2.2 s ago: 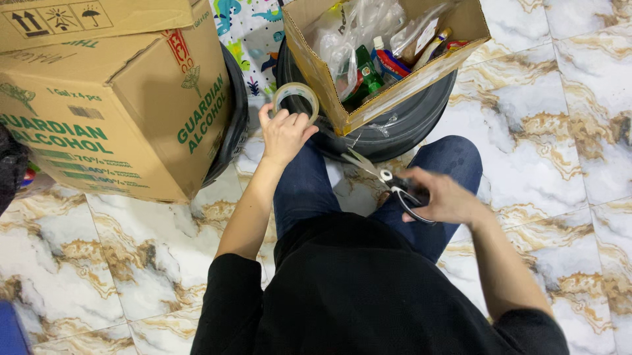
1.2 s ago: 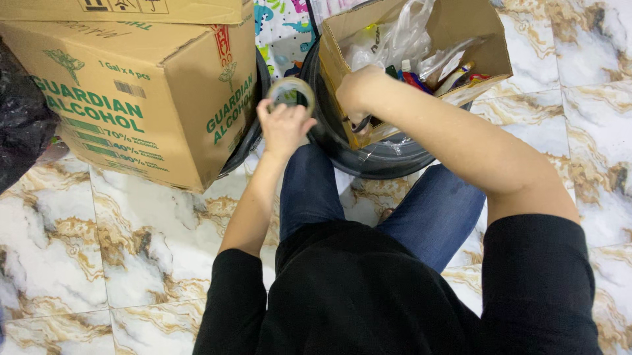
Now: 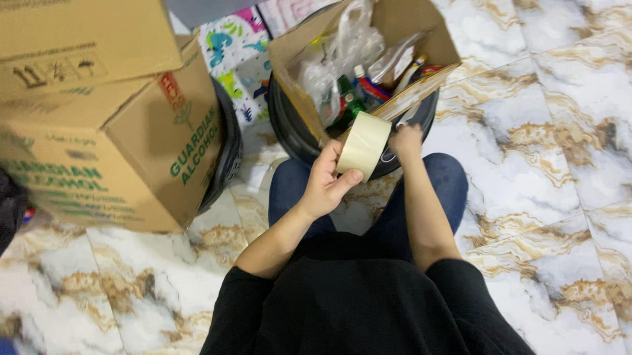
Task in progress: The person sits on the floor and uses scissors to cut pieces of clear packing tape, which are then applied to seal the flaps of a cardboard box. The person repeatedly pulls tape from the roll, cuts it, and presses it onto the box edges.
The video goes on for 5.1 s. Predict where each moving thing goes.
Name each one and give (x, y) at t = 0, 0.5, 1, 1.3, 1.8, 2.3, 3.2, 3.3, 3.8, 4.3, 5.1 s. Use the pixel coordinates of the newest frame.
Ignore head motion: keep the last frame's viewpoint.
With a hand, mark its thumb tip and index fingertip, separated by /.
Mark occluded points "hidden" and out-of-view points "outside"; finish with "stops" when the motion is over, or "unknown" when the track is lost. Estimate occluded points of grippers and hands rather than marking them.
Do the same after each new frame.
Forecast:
roll of clear packing tape: (363, 145) (442, 172) (452, 172) (449, 174) (435, 173) (435, 178) (427, 191) stops
left hand: (360, 172)/(354, 158) (407, 177)/(422, 129) (422, 174)/(460, 161) (433, 167)/(443, 160) (443, 145)/(442, 142) (443, 148)/(440, 147) (436, 163)/(434, 162) (435, 161)/(434, 160) (430, 147)/(432, 150) (432, 165)/(426, 166) (432, 166)/(433, 164)
right hand: (394, 131)/(398, 123) (448, 167)/(454, 143) (458, 172)/(469, 150) (452, 173)/(456, 150) (439, 163)/(435, 146) (480, 181)/(494, 154) (447, 176)/(450, 177) (448, 174)/(450, 175) (451, 176)/(451, 174) (453, 176)/(452, 174) (458, 174)/(456, 167)

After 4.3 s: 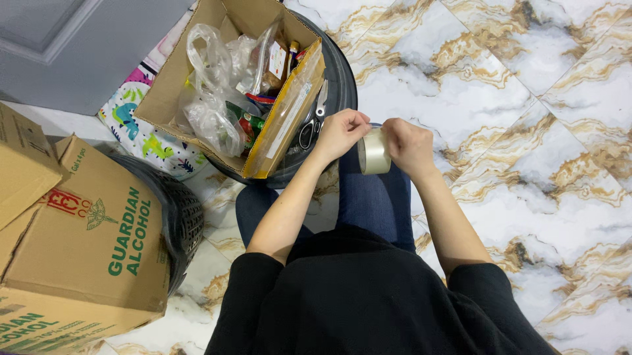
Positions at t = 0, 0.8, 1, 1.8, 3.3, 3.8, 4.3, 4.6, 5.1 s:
roll of clear packing tape: (374, 152) (375, 151) (374, 152) (363, 153) (334, 109) (328, 110) stops
left hand: (368, 126)/(364, 129) (367, 127)/(368, 125) (367, 128)/(369, 125) (355, 133)/(356, 126) (308, 167)/(307, 161) (276, 173)/(271, 165) (261, 168)/(268, 167) (258, 167)/(268, 161) (243, 175)/(243, 169)
right hand: (390, 128)/(386, 127) (395, 124)/(391, 118) (389, 127)/(388, 126) (380, 138)/(380, 130) (353, 101)/(358, 95) (354, 93)/(355, 78) stops

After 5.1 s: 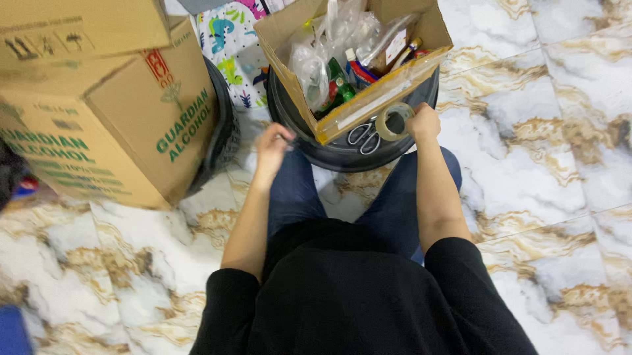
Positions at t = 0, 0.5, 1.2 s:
open cardboard box of groceries: (351, 61) (351, 61) (351, 40)
left hand: (285, 140)/(289, 135) (301, 143)/(297, 147) (299, 68)/(290, 98)
right hand: (412, 121)/(416, 113) (408, 119)/(406, 112) (430, 14)/(433, 14)

